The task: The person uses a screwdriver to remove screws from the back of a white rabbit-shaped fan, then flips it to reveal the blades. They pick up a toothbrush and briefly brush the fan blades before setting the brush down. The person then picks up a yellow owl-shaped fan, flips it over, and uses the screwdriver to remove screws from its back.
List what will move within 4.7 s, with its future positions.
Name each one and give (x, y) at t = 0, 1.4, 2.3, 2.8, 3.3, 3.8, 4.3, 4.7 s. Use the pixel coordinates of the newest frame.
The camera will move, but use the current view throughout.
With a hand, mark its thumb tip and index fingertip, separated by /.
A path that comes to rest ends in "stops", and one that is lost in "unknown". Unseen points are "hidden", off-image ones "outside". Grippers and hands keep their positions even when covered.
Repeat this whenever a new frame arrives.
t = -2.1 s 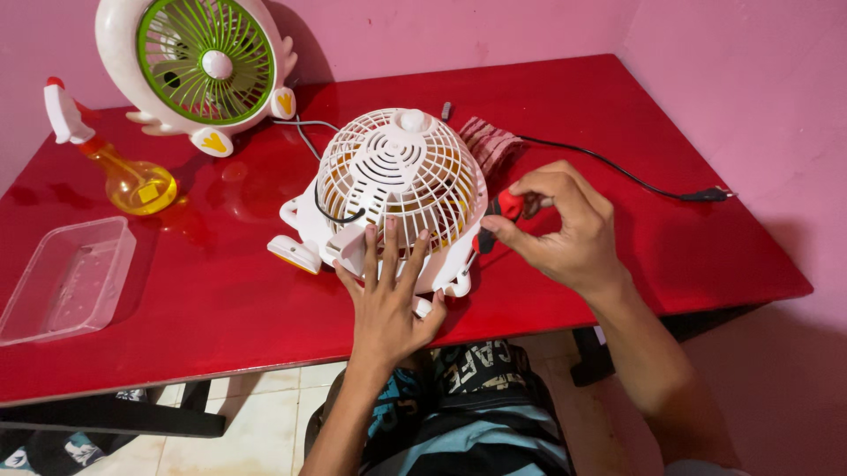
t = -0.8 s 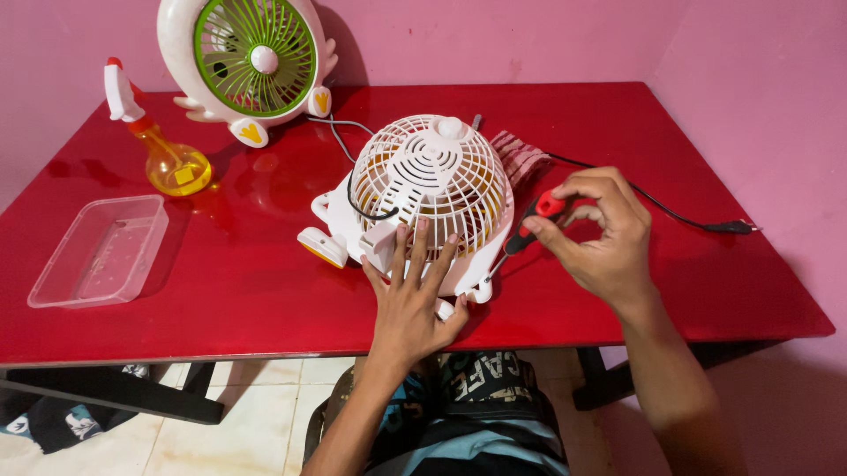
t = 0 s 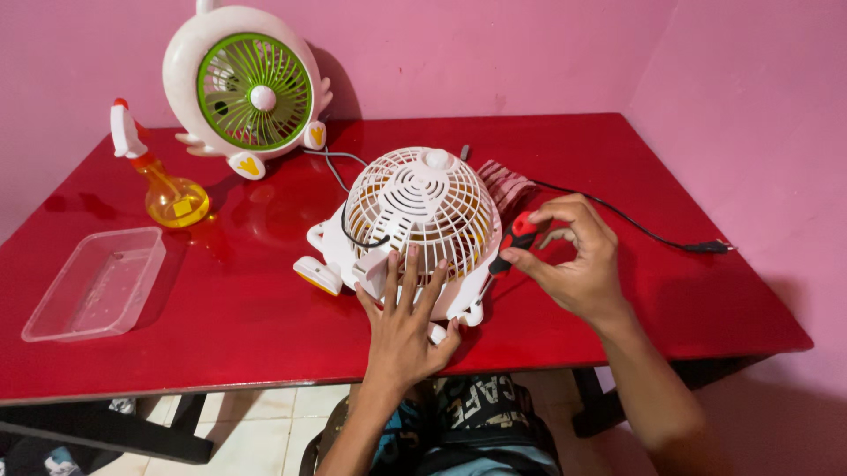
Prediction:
red and black screwdriver: (510, 250) (514, 254) (508, 252) (508, 256) (504, 291) (513, 247) (516, 241) (525, 240)
left hand: (454, 323)/(442, 263) (440, 335)/(425, 274) unknown
right hand: (509, 250)/(531, 219) (509, 252)/(537, 215) (512, 245)/(527, 219) (512, 245)/(529, 222) (512, 281)/(526, 257) (508, 248)/(541, 208) (514, 239)/(554, 197) (531, 229)/(561, 191)

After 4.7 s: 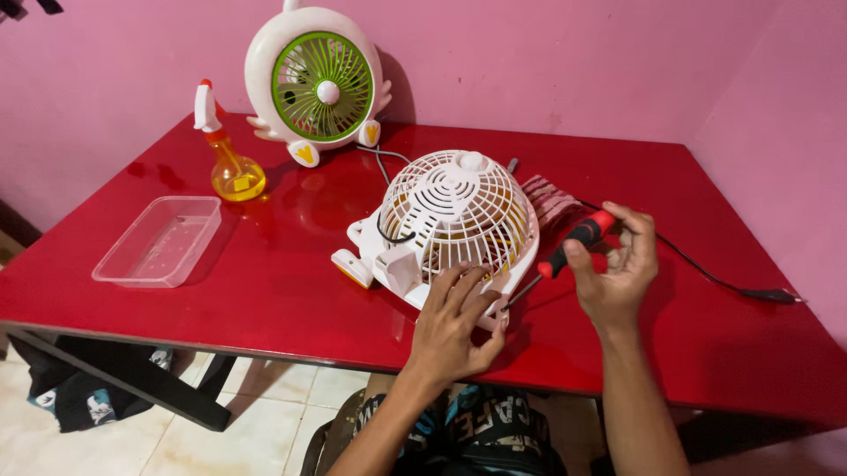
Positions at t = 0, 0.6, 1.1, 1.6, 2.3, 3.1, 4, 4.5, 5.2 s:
red and black screwdriver: (566, 251) (572, 243) (569, 245) (583, 246) (590, 246) (582, 246) (577, 237) (567, 246) (574, 251)
clear plastic container: (160, 242) (160, 242) (160, 242) (160, 242) (160, 242) (160, 242) (166, 227) (165, 246) (206, 243)
left hand: (498, 322)/(495, 293) (500, 325)/(500, 298) (499, 321)/(499, 304) (496, 325)/(501, 301) (500, 319)/(501, 312) (453, 312)/(449, 296) (162, 226)/(158, 222) (160, 258)/(159, 253) (232, 283)/(233, 272)
right hand: (574, 240)/(609, 206) (581, 228)/(615, 200) (593, 234)/(614, 203) (616, 232)/(648, 205) (621, 233)/(651, 207) (614, 236)/(646, 219) (607, 237)/(596, 248) (600, 234)/(594, 247) (604, 240)/(614, 239)

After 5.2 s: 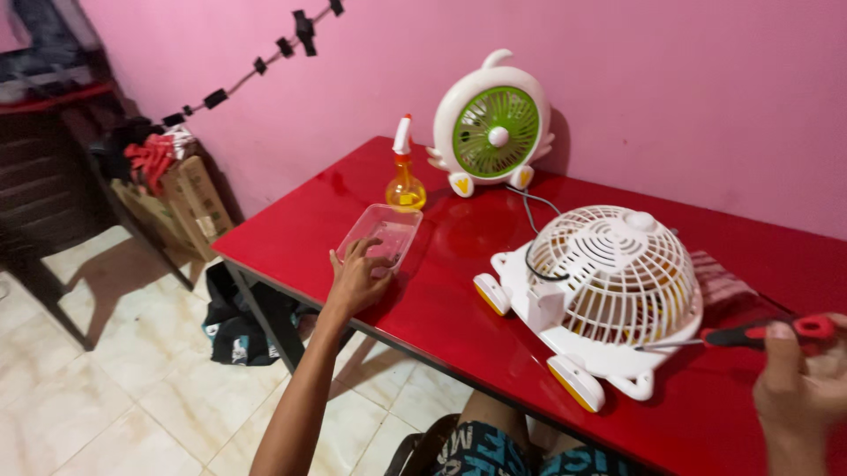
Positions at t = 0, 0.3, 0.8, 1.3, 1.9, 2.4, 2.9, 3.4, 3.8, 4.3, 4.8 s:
white fan with yellow blades: (603, 291) (603, 291) (610, 297) (614, 278) (635, 258) stops
red and black screwdriver: (735, 337) (726, 338) (747, 336) (770, 287) (754, 296) (767, 302) (764, 302) (743, 300) stops
clear plastic container: (383, 239) (420, 258) (438, 258) stops
left hand: (387, 277)/(389, 268) (427, 301)/(426, 292) (531, 370)/(558, 294) (569, 359)/(608, 302) (623, 338)/(667, 276) (641, 345)/(686, 295) (637, 342)/(674, 293) stops
right hand: (778, 335)/(793, 337) (775, 332)/(829, 330) (797, 329)/outside (811, 270)/outside (778, 278)/(824, 258) (790, 277)/(834, 260) (783, 278)/(826, 260) (747, 281)/(789, 255) (765, 284)/(797, 253) (766, 279)/(813, 251) (772, 278)/(800, 254)

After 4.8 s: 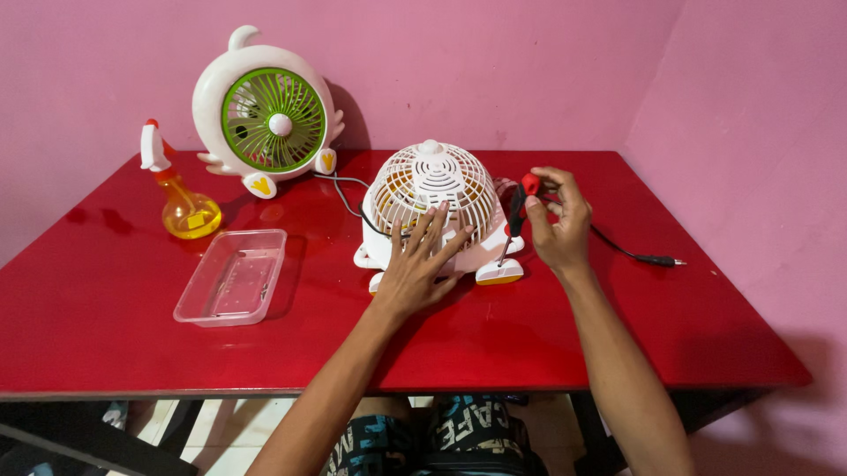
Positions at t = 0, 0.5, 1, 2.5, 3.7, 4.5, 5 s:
red and black screwdriver: (516, 217) (515, 220) (517, 215) (516, 217) (522, 208) (556, 193) (491, 228)
left hand: (458, 279)/(468, 229) (458, 280)/(468, 229) (456, 280)/(469, 228) (398, 232)/(384, 190) (420, 260)/(414, 203) (400, 253)/(375, 193) (415, 268)/(384, 195)
right hand: (526, 195)/(536, 171) (516, 198)/(534, 172) (513, 199)/(535, 172) (512, 202)/(535, 170) (516, 194)/(536, 166) (582, 184)/(624, 171) (498, 213)/(529, 183)

